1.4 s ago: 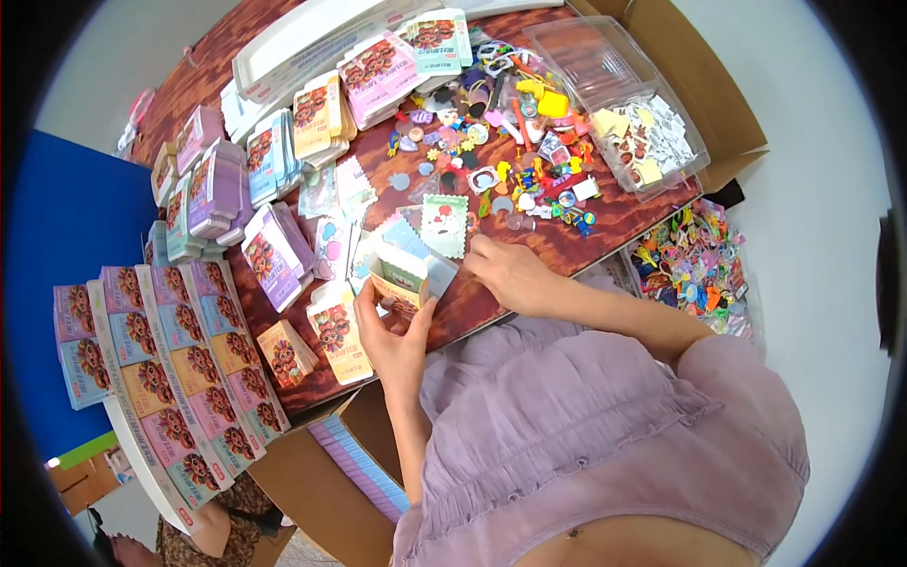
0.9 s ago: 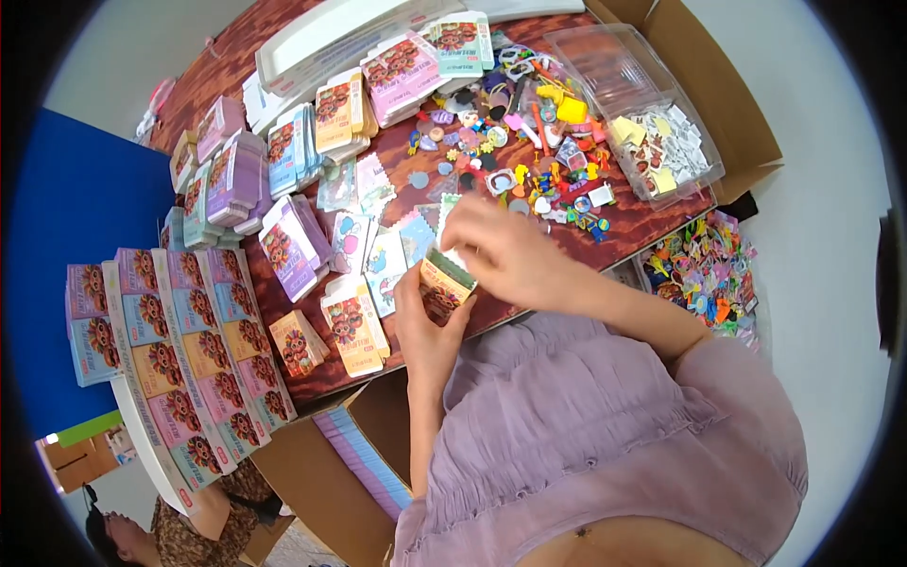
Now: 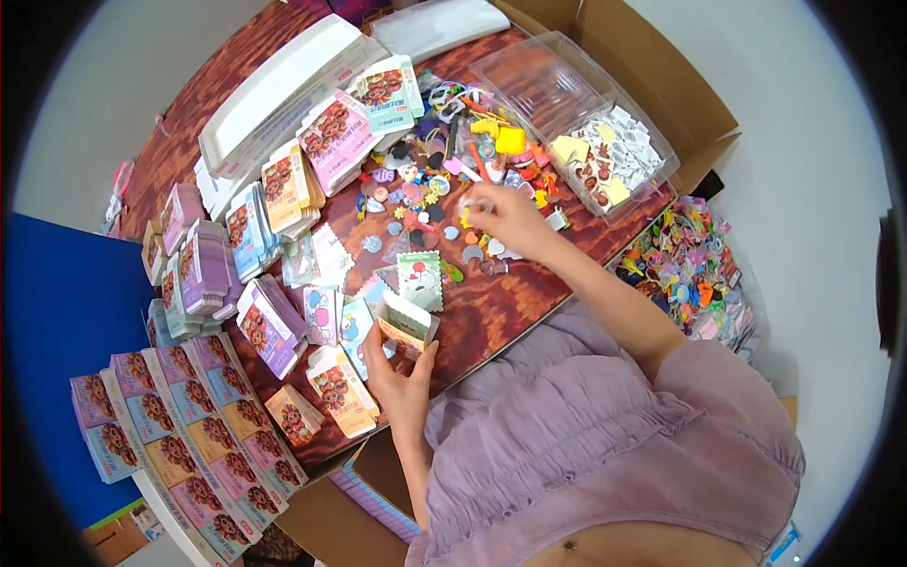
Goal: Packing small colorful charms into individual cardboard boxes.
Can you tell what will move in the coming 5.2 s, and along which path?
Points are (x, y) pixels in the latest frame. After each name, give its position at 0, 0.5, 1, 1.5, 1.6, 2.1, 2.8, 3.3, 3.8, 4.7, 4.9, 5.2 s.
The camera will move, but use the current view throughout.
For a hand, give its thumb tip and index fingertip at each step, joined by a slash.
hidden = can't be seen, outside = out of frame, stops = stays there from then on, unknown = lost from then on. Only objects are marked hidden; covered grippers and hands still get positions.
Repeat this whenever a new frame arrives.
small yellow cardboard box: (407, 326) (412, 325) (429, 318) (414, 341) (414, 334) (415, 302) (406, 310) (405, 313) (409, 314) (411, 324) (426, 317) (422, 316)
white square-framed charm: (480, 207) (504, 178) hidden hidden hidden hidden hidden hidden hidden hidden hidden hidden
left hand: (432, 346)/(382, 320) (436, 342)/(386, 313) (450, 337)/(404, 307) (444, 327)/(397, 301) (445, 324)/(397, 299) (446, 324)/(399, 294) (437, 331)/(390, 302) (436, 335)/(389, 307) (438, 338)/(391, 309) (442, 345)/(395, 316) (450, 340)/(403, 309) (452, 339)/(402, 307)
right hand: (471, 215)/(474, 209) (501, 188)/(493, 183) (436, 279)/(419, 276) (416, 316)/(413, 303) (427, 315)/(424, 303) (602, 168)/(607, 163) (638, 141)/(632, 126) (620, 170)/(622, 161) (614, 171)/(610, 160) (623, 153)/(618, 146) stops

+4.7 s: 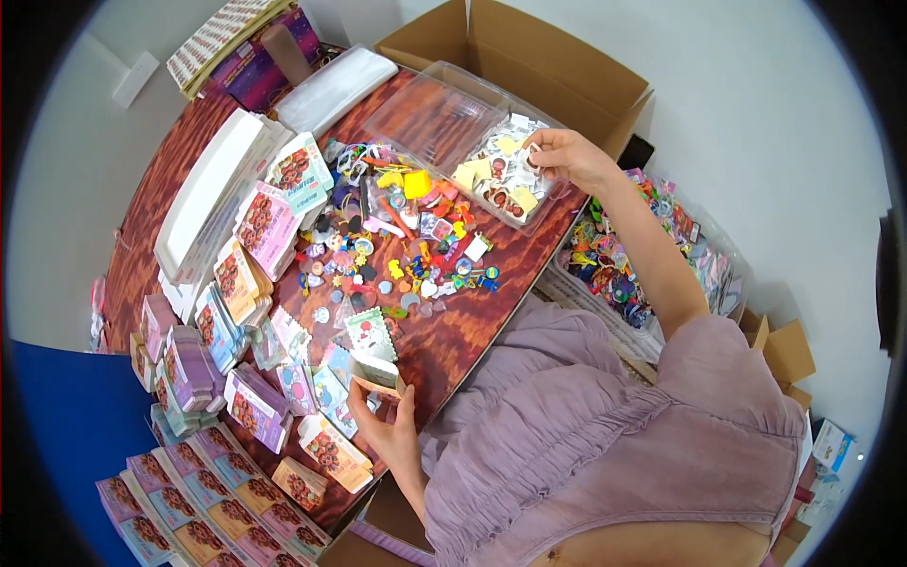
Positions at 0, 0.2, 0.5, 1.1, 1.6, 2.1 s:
small yellow cardboard box: (376, 377) (386, 368) (382, 368) (389, 370) (391, 359) (408, 373)
left hand: (409, 389)/(360, 374) (414, 383)/(364, 366) (415, 382)/(362, 365) (419, 360)/(365, 355) (408, 370)/(358, 365) (405, 381)/(369, 364)
right hand: (528, 158)/(522, 153) (519, 164)/(509, 158) (525, 163)/(517, 156) (386, 347)/(377, 336) (392, 340)/(377, 327) (403, 340)/(396, 337)

